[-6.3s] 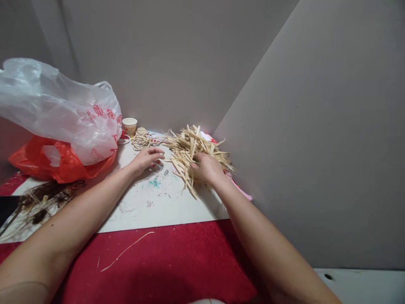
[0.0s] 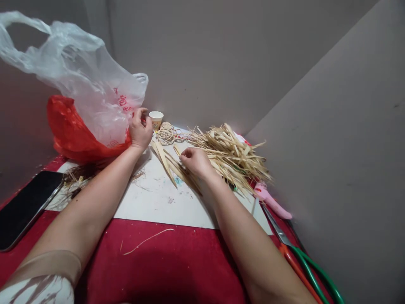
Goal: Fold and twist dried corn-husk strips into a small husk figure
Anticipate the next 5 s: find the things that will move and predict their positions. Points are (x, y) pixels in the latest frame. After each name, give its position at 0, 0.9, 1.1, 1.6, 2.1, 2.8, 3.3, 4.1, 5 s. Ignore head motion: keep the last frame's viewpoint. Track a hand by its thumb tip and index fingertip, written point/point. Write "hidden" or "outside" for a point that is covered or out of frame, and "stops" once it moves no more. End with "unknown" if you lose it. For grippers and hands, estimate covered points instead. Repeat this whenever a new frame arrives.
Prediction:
red plastic bag: (79, 138) (91, 140) stops
translucent white plastic bag with red print: (92, 84) (108, 85) stops
long dried corn husk: (184, 165) (184, 156) (184, 157) (184, 159) (183, 159) (178, 162) (183, 159) (175, 148) (186, 153)
left hand: (147, 118)/(148, 111) (187, 144)/(180, 145) (186, 147)/(183, 148) (188, 144)/(180, 147) (185, 148)/(180, 149) (182, 152)/(182, 152) (188, 147)/(186, 147) (180, 143)/(177, 141) (184, 154)/(182, 154)
right hand: (182, 156)/(182, 157) (187, 144)/(188, 150) (190, 143)/(189, 145) (185, 148)/(186, 151) (185, 150)/(185, 149) (183, 151)/(183, 156) (190, 149)/(191, 152) (227, 128)/(223, 130) (188, 154)/(190, 158)

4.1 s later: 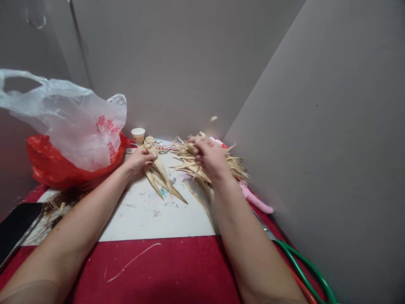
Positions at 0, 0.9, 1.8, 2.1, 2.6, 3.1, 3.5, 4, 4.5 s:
long dried corn husk: (156, 162) (166, 166) (159, 164) (165, 165) (167, 164) (186, 161) (286, 113) (175, 168) (213, 167)
left hand: (159, 157)/(157, 156) (164, 167)/(163, 168) (161, 159)/(158, 155) (167, 163)/(166, 156) (167, 163)/(165, 156) (164, 158)/(163, 148) (151, 150)/(150, 143) (167, 160)/(165, 155) (160, 154)/(160, 151)
right hand: (192, 141)/(190, 143) (168, 167)/(170, 170) unknown

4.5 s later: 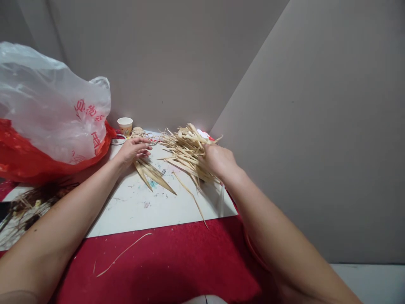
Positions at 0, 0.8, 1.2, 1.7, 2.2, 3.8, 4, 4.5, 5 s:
wide dried corn husk: (157, 176) (157, 176) (143, 169) (150, 150) (146, 152) (150, 163) stops
left hand: (150, 146)/(149, 142) (129, 138)/(129, 137) (128, 138)/(127, 137) (141, 136)/(138, 141) (146, 142)/(141, 140) (155, 151)/(155, 150) (156, 153)/(157, 150) (155, 156)/(153, 156) (156, 152)/(153, 152)
right hand: (200, 157)/(200, 157) (175, 162)/(176, 159) (144, 170)/(145, 173) (153, 155)/(154, 159) (147, 158)/(148, 159) (152, 156)/(154, 155) (155, 153)/(157, 155) (154, 156)/(157, 158) (157, 154)/(161, 156)

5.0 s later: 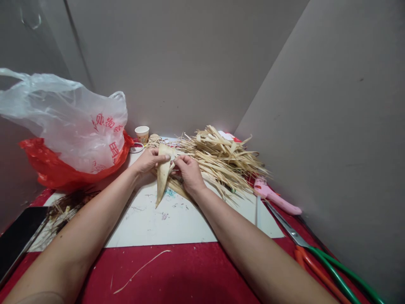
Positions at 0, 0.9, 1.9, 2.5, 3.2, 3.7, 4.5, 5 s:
wide dried corn husk: (163, 171) (161, 165) (168, 168) (169, 169) (165, 158) (165, 163) (169, 165) (150, 147)
left hand: (171, 158)/(169, 158) (168, 153)/(166, 151) (172, 163)/(169, 162) (173, 166)/(169, 165) (168, 155)/(164, 152) (169, 156)/(166, 153) (173, 165)/(169, 163) (154, 144)/(150, 145)
right hand: (173, 160)/(177, 162) (180, 149)/(182, 152) (173, 162)/(176, 164) (173, 166)/(176, 168) (187, 150)/(193, 155) (178, 154)/(181, 155) (177, 162)/(180, 165) (213, 147)/(218, 149)

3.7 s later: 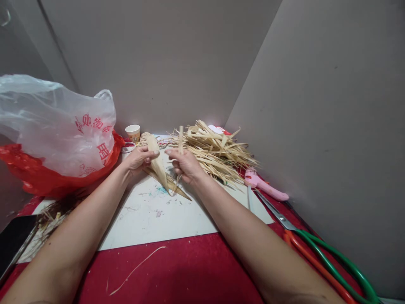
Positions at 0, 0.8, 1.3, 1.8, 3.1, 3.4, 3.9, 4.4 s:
wide dried corn husk: (156, 161) (160, 163) (140, 146) hidden (163, 166) (148, 151) (166, 159) (167, 159)
left hand: (159, 154)/(156, 152) (164, 163)/(159, 161) (143, 143)/(139, 144) unknown
right hand: (168, 152)/(171, 152) (168, 159)/(171, 163) (202, 142)/(207, 144) (249, 122)/(257, 124) (167, 159)/(170, 160) (208, 129)/(210, 134) (165, 158)/(168, 158) (163, 158)/(167, 160)

